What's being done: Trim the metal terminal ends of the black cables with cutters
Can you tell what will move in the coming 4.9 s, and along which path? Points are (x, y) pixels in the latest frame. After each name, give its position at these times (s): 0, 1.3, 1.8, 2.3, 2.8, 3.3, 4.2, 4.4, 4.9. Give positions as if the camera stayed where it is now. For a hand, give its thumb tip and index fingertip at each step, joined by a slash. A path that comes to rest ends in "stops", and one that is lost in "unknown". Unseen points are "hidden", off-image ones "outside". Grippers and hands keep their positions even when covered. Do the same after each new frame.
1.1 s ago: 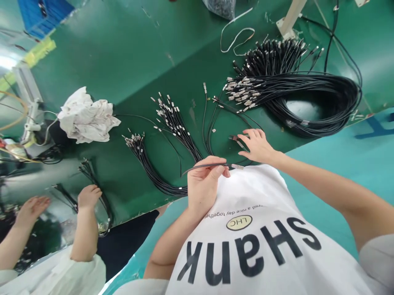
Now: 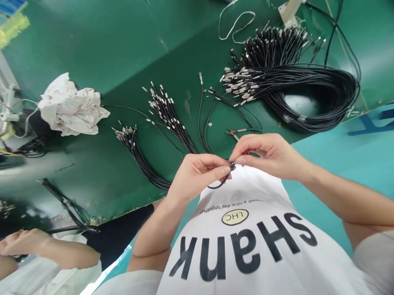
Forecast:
short black cable with metal terminal: (222, 182) (222, 185) (222, 185) (222, 183) (221, 151) (222, 148) (220, 145) (219, 144) (216, 146)
left hand: (232, 170)/(232, 174) (232, 172)/(233, 177) (232, 175)/(236, 178) (231, 171)/(236, 175) (223, 155)/(224, 159) (225, 153)/(225, 160) (222, 148)/(216, 151) (219, 147)/(220, 150) (217, 144)/(221, 150)
right hand: (237, 164)/(233, 163) (235, 169)/(228, 169) (236, 170)/(229, 170) (234, 167)/(229, 167) (227, 155)/(225, 147) (229, 149)/(227, 151) (227, 145)/(225, 147) (228, 144)/(225, 146) (221, 149)/(223, 145)

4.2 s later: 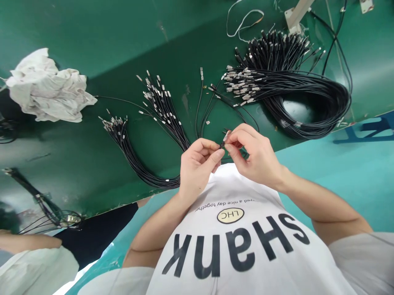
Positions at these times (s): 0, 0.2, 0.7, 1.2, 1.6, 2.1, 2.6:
short black cable with metal terminal: (222, 147) (221, 145) (218, 147) (219, 147) (215, 163) (209, 166) (211, 168)
left hand: (225, 150)/(218, 152) (221, 149)/(221, 152) (220, 145)/(222, 152) (219, 149)/(221, 153) (224, 150)/(224, 159) (222, 149)/(223, 152) (225, 148)/(227, 153)
right hand: (229, 147)/(228, 149) (230, 146)/(227, 148) (223, 150)/(225, 147) (223, 148)/(225, 146) (229, 142)/(224, 144) (239, 119)/(236, 105) (227, 141)/(226, 145)

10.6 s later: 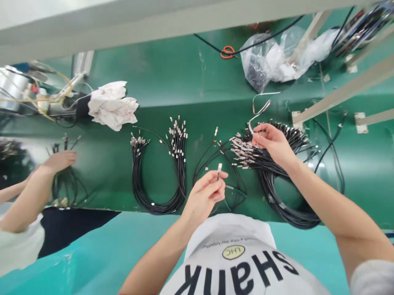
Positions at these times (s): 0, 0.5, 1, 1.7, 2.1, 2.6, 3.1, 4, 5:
short black cable with metal terminal: (217, 182) (165, 246) (147, 275) (165, 255) (161, 265) (167, 250) (161, 250) (173, 264) (174, 264)
white twist tie: (256, 116) outside hidden outside hidden hidden hidden outside outside
left hand: (224, 183)/(225, 179) (168, 249)/(174, 237) (155, 268)/(163, 262) (172, 247)/(173, 252) (168, 264)/(170, 266) (179, 259)/(182, 248) (177, 263)/(180, 240) (177, 261)/(187, 263) (174, 272)/(179, 258)
right hand: (253, 135)/(254, 131) (194, 232)/(188, 225) (165, 262)/(163, 254) (192, 262)/(188, 257) (178, 267)/(179, 257) (181, 281)/(184, 275) (182, 262)/(183, 261) (181, 258)/(179, 262) (175, 269)/(182, 265)

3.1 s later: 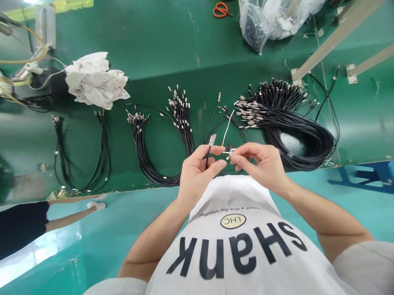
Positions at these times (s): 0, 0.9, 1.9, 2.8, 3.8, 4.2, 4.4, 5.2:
short black cable with metal terminal: (207, 157) (225, 160) (226, 159) (227, 158) (227, 156) (225, 154) (224, 155) (221, 159)
white twist tie: (225, 138) (228, 133) (228, 136) (228, 136) (228, 134) (227, 132) (230, 131) (231, 131)
left hand: (227, 161)/(222, 150) (228, 158)/(235, 163) (228, 162)/(229, 154) (229, 162)/(222, 155) (229, 161)/(227, 155) (227, 156)/(225, 155) (227, 155)/(225, 154) (224, 151)/(222, 153)
right hand: (230, 161)/(231, 161) (233, 149)/(233, 152) (229, 160)/(232, 162) (230, 160)/(233, 161) (230, 156)/(233, 159) (230, 155)/(230, 159) (230, 155)/(230, 158) (229, 154)/(229, 154)

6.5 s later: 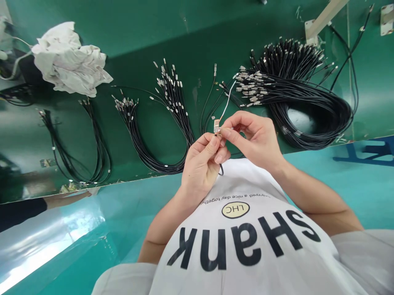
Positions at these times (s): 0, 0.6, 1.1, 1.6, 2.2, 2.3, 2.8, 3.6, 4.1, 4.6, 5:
short black cable with metal terminal: (218, 147) (217, 148) (218, 150) (216, 153) (215, 150) (215, 150) (216, 155) (216, 148) (216, 152) (215, 153) (215, 147)
white twist tie: (225, 107) (224, 107) (225, 108) (222, 109) (221, 109) (223, 109) (221, 109) (220, 111) (221, 109) (222, 109) (217, 112)
left hand: (220, 135)/(219, 146) (220, 135)/(216, 148) (218, 136)/(218, 149) (215, 135)/(221, 148) (224, 144)/(216, 145) (223, 144)/(215, 146) (215, 138)/(217, 148) (217, 140)/(219, 150) (219, 141)/(216, 149) (216, 139)/(220, 150) (220, 143)/(215, 147)
right hand: (222, 132)/(224, 135) (220, 133)/(223, 137) (218, 136)/(223, 137) (216, 139)/(222, 139) (216, 139)/(220, 139) (217, 138)/(220, 139) (212, 140)/(218, 138) (221, 141)/(219, 139) (218, 142)/(218, 139) stops

